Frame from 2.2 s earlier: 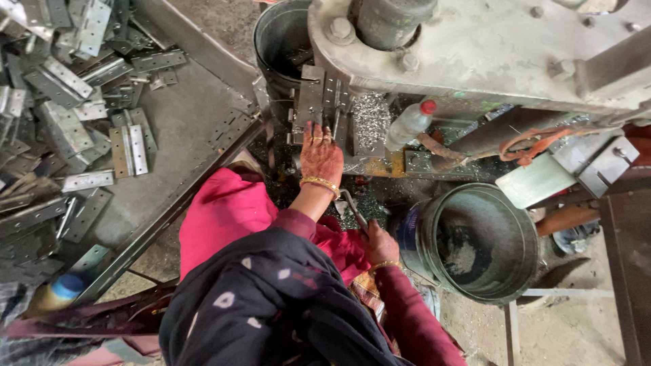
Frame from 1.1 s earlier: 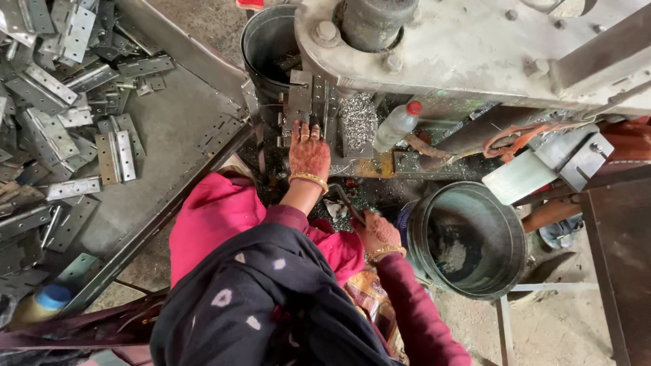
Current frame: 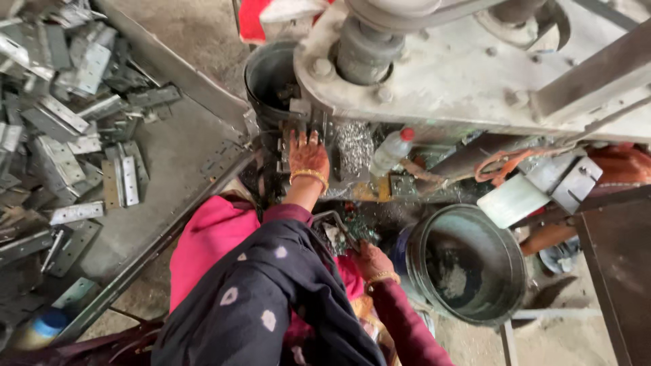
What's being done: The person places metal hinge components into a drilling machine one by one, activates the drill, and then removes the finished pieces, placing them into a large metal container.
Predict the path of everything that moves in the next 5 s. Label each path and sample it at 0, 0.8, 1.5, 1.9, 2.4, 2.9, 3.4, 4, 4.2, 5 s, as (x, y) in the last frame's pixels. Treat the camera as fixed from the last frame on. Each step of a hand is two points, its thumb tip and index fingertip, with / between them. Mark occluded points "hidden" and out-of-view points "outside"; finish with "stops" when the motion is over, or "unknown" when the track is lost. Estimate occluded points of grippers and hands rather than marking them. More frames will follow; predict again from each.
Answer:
bent metal lever handle: (344, 229) (342, 231) (347, 220) (342, 215) (342, 217) (344, 234) (342, 230) (342, 233) (340, 229) (346, 219)
steel hinge: (320, 127) (315, 129) (321, 147) (313, 164) (315, 157) (319, 154) (317, 140) (314, 135) (312, 125) hidden
left hand: (321, 151)/(318, 145) (316, 147)/(316, 136) (332, 166)/(324, 161) (315, 185)/(310, 171) (326, 188)/(316, 168) (317, 175)/(314, 162) (318, 161)/(313, 154) (316, 155)/(312, 146) (317, 153)/(313, 146) (228, 173)/(210, 148)
right hand: (347, 250)/(357, 246) (344, 255)/(352, 251) (357, 224)/(367, 209) (353, 226)/(365, 211) (347, 237)/(355, 220) (341, 254)/(353, 255) (343, 252)/(354, 252) (344, 251)/(356, 250) (342, 249)/(355, 249) (360, 233)/(369, 219)

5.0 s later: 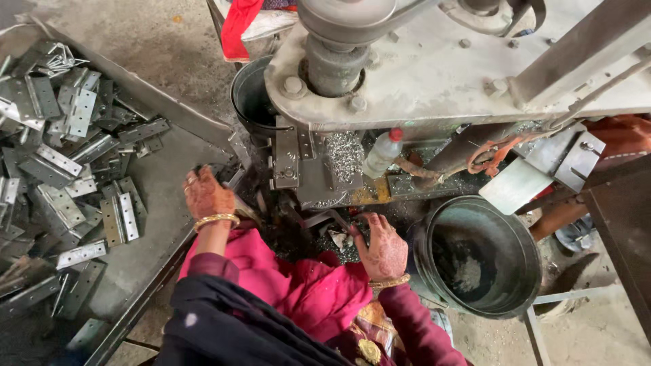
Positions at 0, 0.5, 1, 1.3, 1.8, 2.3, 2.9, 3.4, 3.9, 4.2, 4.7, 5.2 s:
steel hinge: (220, 173) (212, 178) (247, 186) (303, 166) (306, 148) (307, 139) (303, 140) (307, 135) (310, 158) (312, 162) (311, 159) (311, 156)
left hand: (224, 186)/(203, 164) (207, 181)/(190, 178) (239, 185)/(237, 171) (324, 190)/(322, 178) (319, 179)/(312, 171) (313, 175)/(309, 165) (315, 174)/(310, 162) (310, 158)/(308, 149) (317, 192)/(303, 172) (326, 172)/(325, 160) (317, 180)/(312, 176) (313, 179)/(309, 168)
right hand: (358, 233)/(365, 219) (355, 227)/(364, 216) (352, 229)/(363, 217) (348, 227)/(360, 214) (351, 238)/(364, 219) (352, 250)/(364, 245) (349, 254)/(361, 250) (355, 253)/(366, 250) (350, 229)/(362, 213) (352, 231)/(365, 211) (351, 235)/(361, 220) (355, 243)/(364, 236)

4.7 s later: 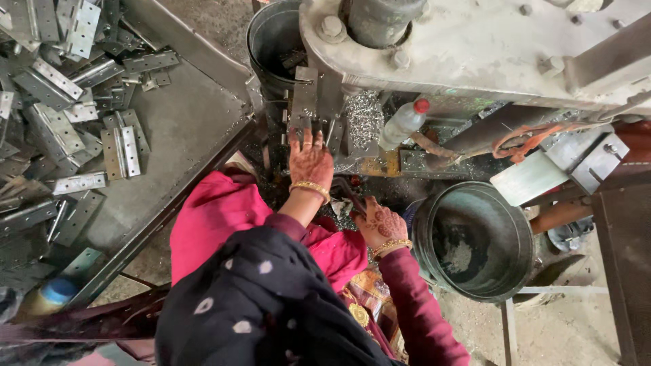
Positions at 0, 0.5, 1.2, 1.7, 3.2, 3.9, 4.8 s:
bent metal lever handle: (351, 195) (350, 202) (348, 209) (347, 208) (349, 201) stops
steel hinge: (324, 132) (325, 129) (325, 118) (324, 113) hidden hidden hidden
brownish steel hinge: (121, 153) (121, 153) (121, 153) (121, 153) hidden hidden (325, 248)
steel hinge: (133, 125) (133, 125) (133, 125) (133, 125) (148, 148) (160, 153) (175, 152)
left hand: (326, 156)/(321, 152) (322, 155)/(318, 143) (323, 146)/(321, 141) (320, 143)/(318, 133) (156, 177)/(147, 161) (150, 169)/(144, 161) (322, 243)/(318, 225)
right hand: (355, 216)/(367, 202) (356, 225)/(366, 219) (350, 232)/(362, 232) (354, 235)/(364, 233) (266, 333)/(264, 333) (280, 326)/(265, 321) (359, 235)/(363, 212)

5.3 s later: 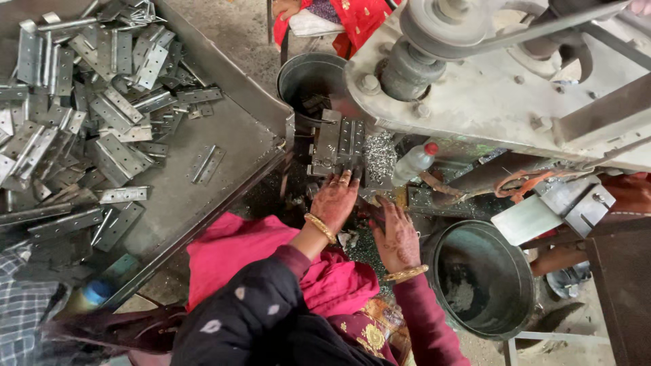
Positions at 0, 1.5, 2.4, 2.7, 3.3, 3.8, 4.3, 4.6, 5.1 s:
bent metal lever handle: (370, 211) (362, 232) (370, 221) (364, 229) (367, 222) (368, 217) (369, 217) (364, 215) (363, 225)
brownish steel hinge: (350, 169) (349, 147) (354, 140) (354, 140) (355, 130) (352, 167) (347, 159) (341, 157) (347, 157)
left hand: (351, 191)/(353, 176) (347, 168)/(345, 157) (349, 161)/(345, 151) (351, 157)/(345, 152) (351, 150)/(348, 141) (346, 193)/(344, 178) (359, 171)/(352, 168) (343, 183)/(340, 174) (343, 175)/(340, 167)
right hand: (377, 223)/(385, 191) (372, 253)/(378, 248) (381, 241)/(388, 236) (373, 255)/(379, 249) (374, 247)/(384, 243) (377, 228)/(387, 214) (375, 229)/(383, 212) (374, 235)/(383, 221) (369, 247)/(382, 245)

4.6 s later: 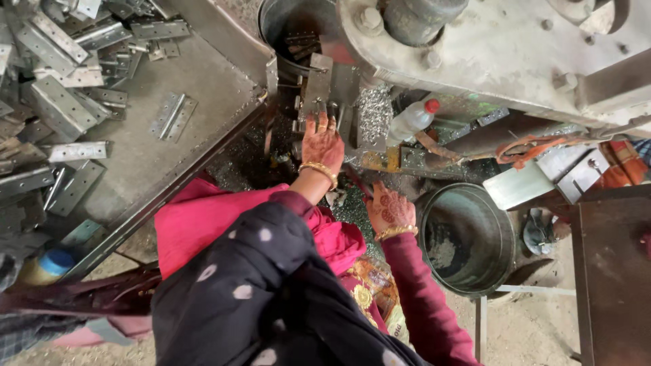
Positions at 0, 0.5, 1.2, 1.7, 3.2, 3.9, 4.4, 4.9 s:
bent metal lever handle: (357, 181) (355, 190) (356, 192) (354, 196) (358, 198) (365, 204) (368, 207) (365, 201)
brownish steel hinge: (334, 115) (341, 114) (343, 98) (343, 87) hidden hidden hidden hidden
steel hinge: (173, 117) (173, 117) (173, 117) (173, 117) (176, 104) hidden hidden (183, 149)
left hand: (335, 145)/(332, 134) (336, 136)/(332, 127) (339, 119)/(331, 118) (341, 114)/(339, 103) (200, 118)/(198, 99) (176, 142)/(158, 113) (186, 128)/(173, 111) (176, 135)/(170, 122)
right hand: (367, 202)/(377, 187) (360, 212)/(373, 210) (363, 217)/(371, 216) (358, 219)/(366, 219) (360, 217)/(372, 211) (368, 225)/(378, 220) (368, 224)/(378, 221) (368, 221)/(379, 213)

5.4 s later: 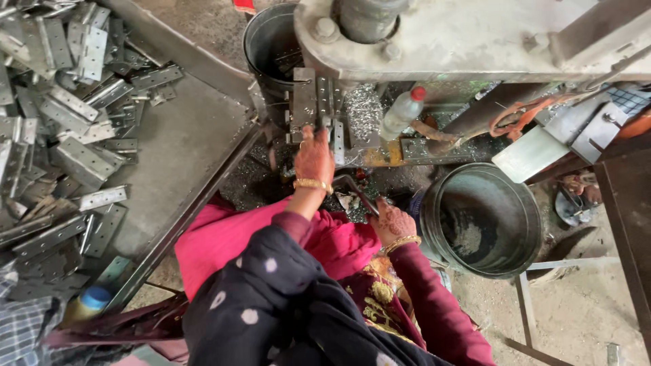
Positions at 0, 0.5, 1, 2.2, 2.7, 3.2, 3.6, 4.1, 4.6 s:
steel hinge: (332, 140) (326, 120) (326, 109) (326, 105) (328, 128) (347, 119) (328, 134) stops
left hand: (332, 150)/(325, 132) (335, 153)/(327, 142) (329, 141)/(326, 137) (326, 128)/(326, 116) (334, 157)/(322, 137) (360, 135)/(357, 121) (338, 154)/(331, 137) (333, 150)/(329, 135) (332, 150)/(330, 136)
right hand: (368, 217)/(380, 200) (369, 215)/(380, 202) (372, 225)/(384, 218) (367, 219)/(375, 220) (369, 213)/(380, 192) (366, 204)/(375, 190) (371, 212)/(380, 194) (369, 209)/(379, 198) (370, 213)/(381, 199)

